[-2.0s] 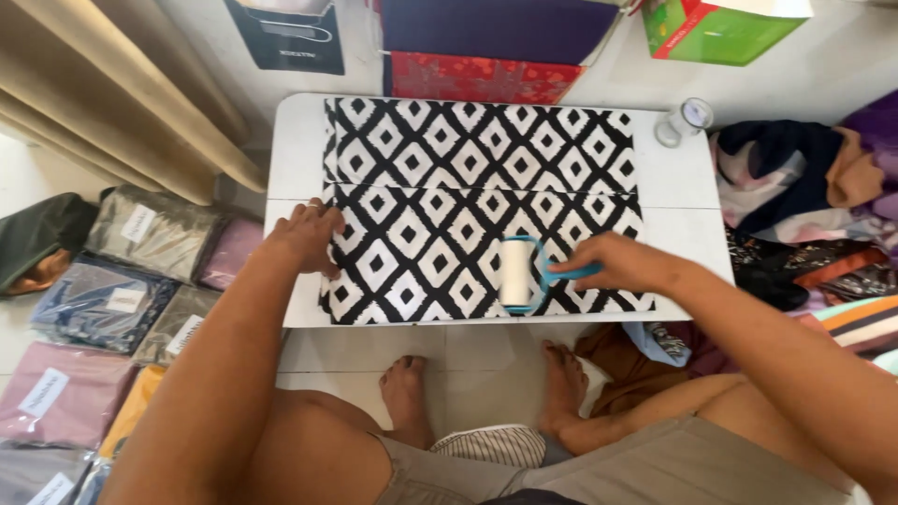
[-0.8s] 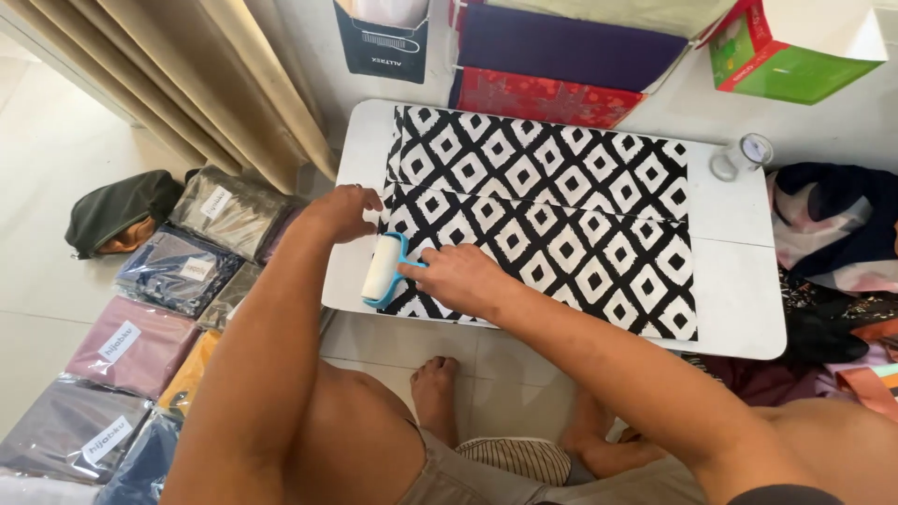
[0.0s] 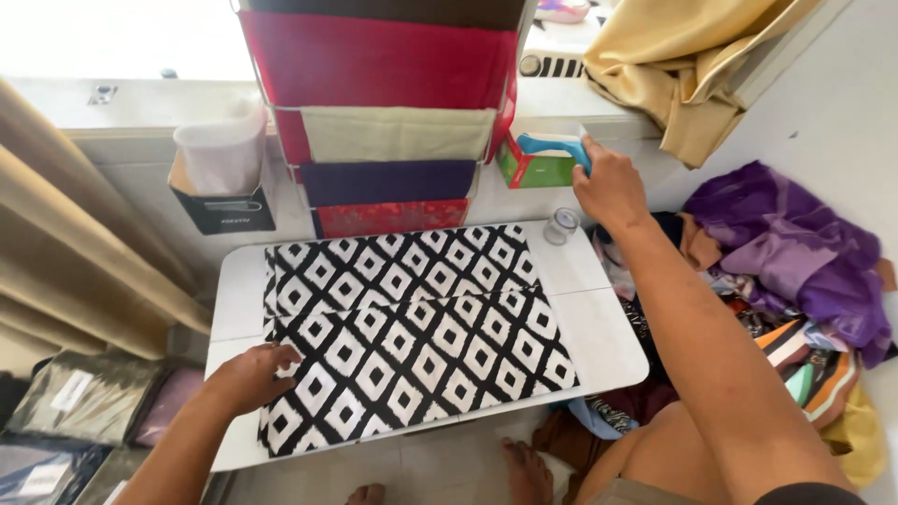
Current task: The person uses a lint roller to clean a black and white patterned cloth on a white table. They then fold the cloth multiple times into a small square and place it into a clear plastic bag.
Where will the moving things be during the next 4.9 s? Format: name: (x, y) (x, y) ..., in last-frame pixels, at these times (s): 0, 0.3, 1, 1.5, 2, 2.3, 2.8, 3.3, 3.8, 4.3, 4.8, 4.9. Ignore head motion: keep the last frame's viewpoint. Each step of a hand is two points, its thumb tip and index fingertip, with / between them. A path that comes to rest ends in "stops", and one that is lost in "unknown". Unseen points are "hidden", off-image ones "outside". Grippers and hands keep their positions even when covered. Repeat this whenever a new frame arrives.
blue lint roller: (556, 144) (558, 169) stops
black and white patterned cloth: (411, 334) (411, 334) (412, 331) (416, 345) (423, 318) (417, 322) (410, 320) (410, 320) (411, 311) (414, 313) stops
left hand: (286, 383)/(294, 363) (313, 439)/(305, 378) (272, 466)/(282, 450) (245, 463)/(259, 449) (264, 322)/(260, 313) (267, 308)/(263, 307) (263, 286)/(263, 289) (290, 282)/(267, 269) (302, 302)/(298, 301) (307, 321)/(297, 299) (351, 340)/(328, 302) (349, 346)/(325, 306)
right hand: (583, 171)/(588, 139) (535, 193)/(567, 138) (557, 404)/(537, 385) (576, 396)/(566, 394) (554, 297)/(549, 286) (540, 292)/(539, 283) (525, 269)/(518, 268) (518, 277)/(527, 249) (538, 320)/(540, 267) (530, 289)/(534, 265) (478, 307)/(481, 264) (477, 309)/(481, 266)

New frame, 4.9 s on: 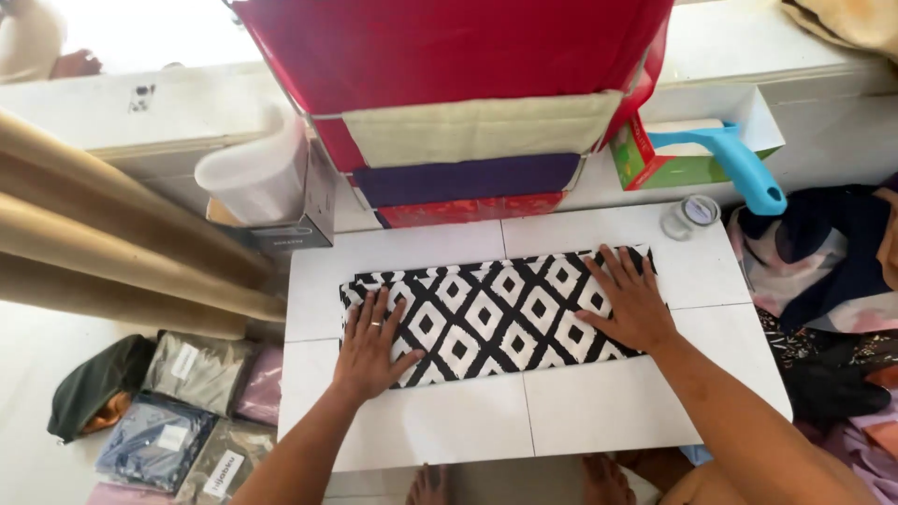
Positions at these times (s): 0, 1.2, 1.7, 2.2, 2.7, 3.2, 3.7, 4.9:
blue lint roller: (718, 146) (821, 78) (683, 332) (661, 277) (665, 275) (629, 333) (647, 344) (384, 353)
right hand: (575, 312)/(585, 256) (819, 157)/(849, 101) (728, 350)/(720, 329) (677, 311)/(679, 280) (684, 316)/(687, 282) (666, 371)/(641, 338) (692, 356)/(655, 332) (417, 361)/(394, 347)

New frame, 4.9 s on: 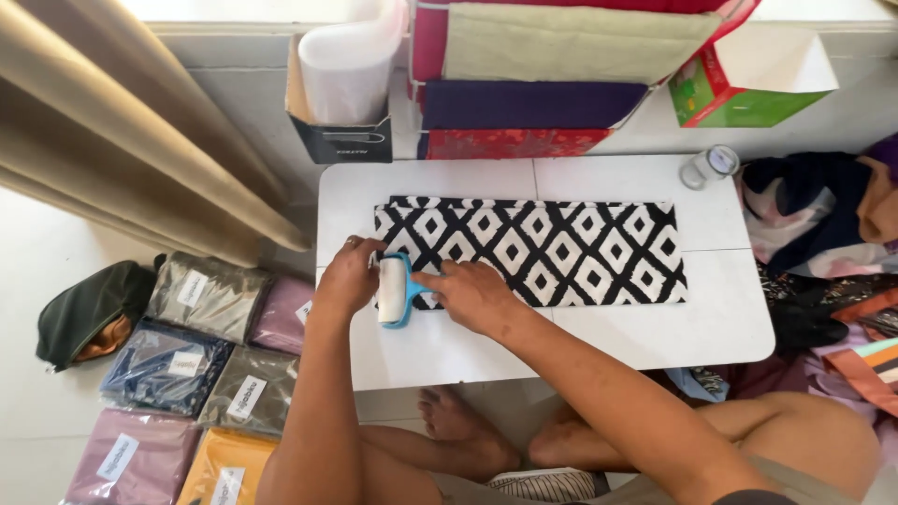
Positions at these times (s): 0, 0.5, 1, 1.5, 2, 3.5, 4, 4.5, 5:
blue lint roller: (403, 288) (585, 235) (539, 222) (417, 227) (425, 231) (660, 251) (796, 89) (785, 95) (785, 95)
left hand: (373, 272)/(384, 249) (396, 273)/(410, 245) (395, 273)/(397, 235) (368, 253)/(371, 215) (379, 273)/(385, 236) (404, 276)/(396, 244) (449, 275)/(443, 241) (405, 270)/(391, 242) (399, 237)/(421, 200)
right hand: (443, 293)/(418, 279) (624, 235)/(603, 219) (572, 228)/(552, 212) (438, 222)/(415, 214) (460, 235)/(437, 217) (676, 269)/(678, 250) (816, 113)/(826, 87) (616, 203)/(616, 179) (623, 238)/(605, 206)

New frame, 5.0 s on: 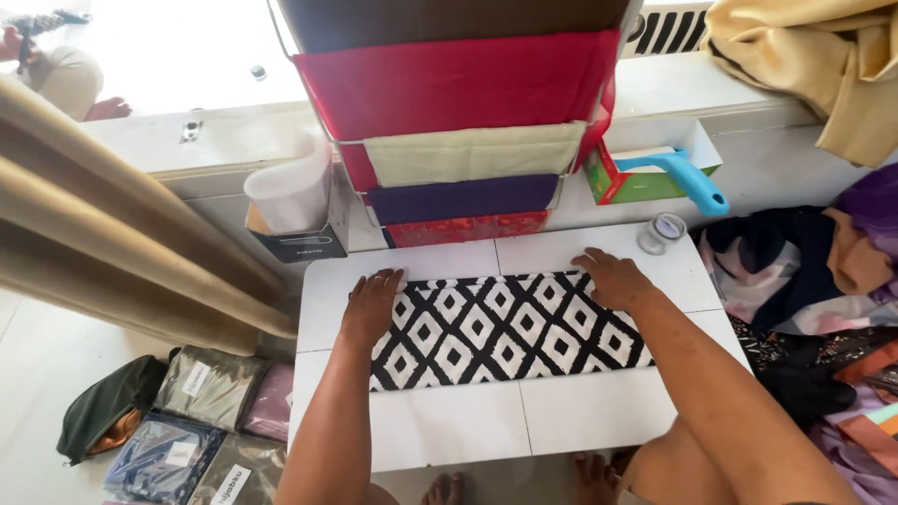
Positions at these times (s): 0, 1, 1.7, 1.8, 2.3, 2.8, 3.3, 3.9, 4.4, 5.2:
blue lint roller: (671, 167) (671, 167) (671, 167) (671, 167) (650, 180) (577, 161) (524, 312) (582, 302) (630, 306) (624, 319)
black and white patterned cloth: (505, 328) (481, 259) (495, 345) (495, 340) (485, 347) stops
left hand: (382, 309)/(400, 274) (331, 298)/(338, 287) (363, 391)/(380, 343) (360, 395)/(378, 339) (385, 363)/(392, 334) (358, 356)/(377, 338) (352, 370)/(372, 346) (359, 372)/(375, 343) (368, 370)/(374, 343) (376, 372)/(376, 341)
right hand: (595, 291)/(575, 262) (636, 257)/(641, 246) (629, 364)/(593, 303) (630, 364)/(592, 301) (636, 194)/(697, 155) (612, 220)/(613, 172) (560, 315)/(535, 299) (623, 300)/(592, 287) (661, 314)/(652, 302) (644, 311)/(646, 304)

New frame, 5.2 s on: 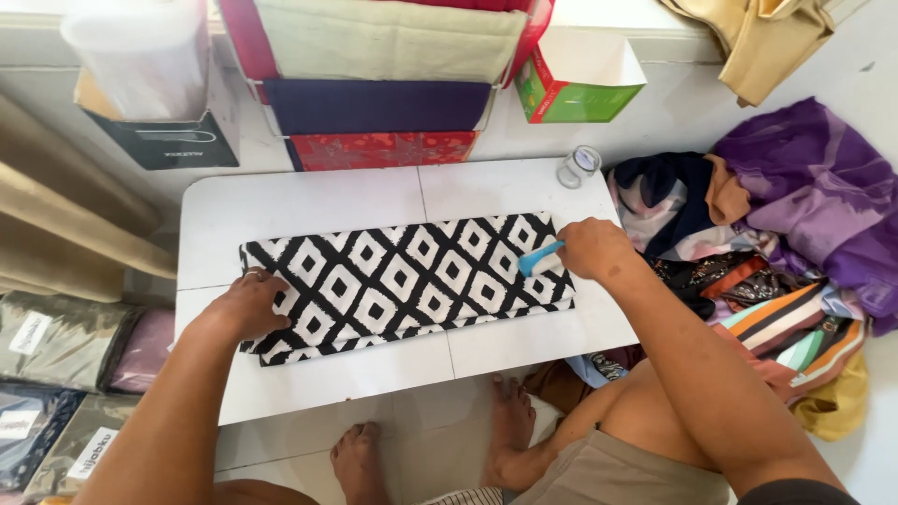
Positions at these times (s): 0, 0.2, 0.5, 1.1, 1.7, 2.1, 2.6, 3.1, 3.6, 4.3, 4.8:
blue lint roller: (543, 258) (457, 252) (470, 279) (509, 265) (307, 297) (290, 311) (416, 227) (274, 260) (421, 232) (561, 177) (600, 61)
left hand: (282, 320)/(283, 287) (275, 326)/(280, 285) (254, 314)/(275, 281) (258, 284)/(259, 256) (255, 279)/(252, 256) (240, 283)/(250, 255) (237, 283)/(249, 260) (237, 267)/(237, 222) (282, 302)/(285, 273) (279, 286)/(275, 268) (278, 294)/(273, 277)
right hand: (562, 247)/(564, 242) (489, 261)/(474, 245) (507, 283)/(485, 270) (537, 267)/(518, 255) (334, 294)/(306, 289) (316, 301)/(286, 300) (436, 221)/(415, 218) (306, 251)/(279, 248) (458, 229)/(426, 224) (615, 191)/(601, 161) (619, 87)/(627, 63)

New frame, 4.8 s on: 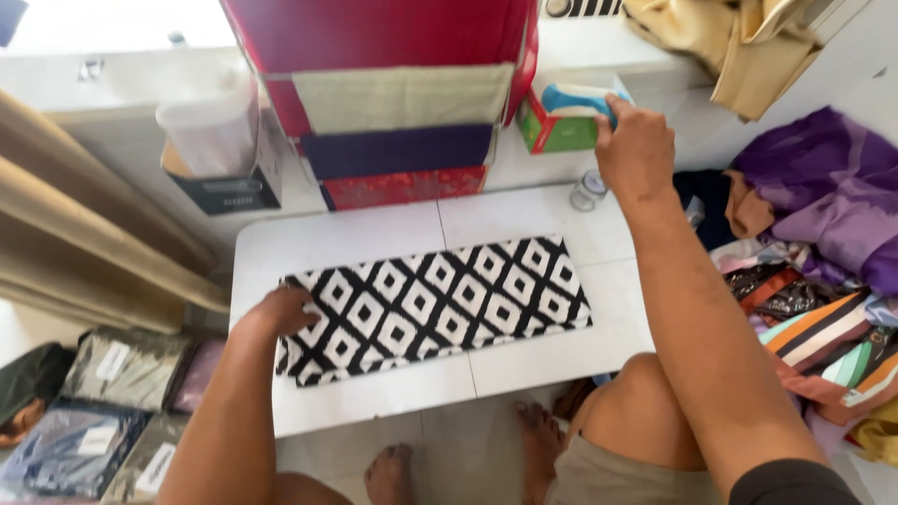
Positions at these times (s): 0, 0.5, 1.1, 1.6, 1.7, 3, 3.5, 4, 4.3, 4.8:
blue lint roller: (582, 101) (603, 135) stops
black and white patterned cloth: (438, 307) (438, 307) (426, 295) (425, 294) (425, 293) (420, 295) (430, 326) (435, 327) (434, 346) (437, 315)
left hand: (312, 320)/(308, 304) (315, 344)/(323, 317) (310, 376)/(318, 346) (302, 359)/(312, 340) (301, 358)/(311, 338) (298, 358)/(299, 337) (287, 370)/(290, 360) (293, 398)/(292, 375) (302, 355)/(302, 348) (298, 330)/(312, 303)
right hand: (601, 121)/(607, 101) (518, 274)/(516, 253) (566, 323)/(550, 303) (565, 309)/(557, 301) (563, 308)/(557, 301) (551, 306)/(546, 291) (572, 318)/(565, 310) (592, 336)/(580, 319) (558, 314)/(555, 304) (543, 300)/(537, 268)

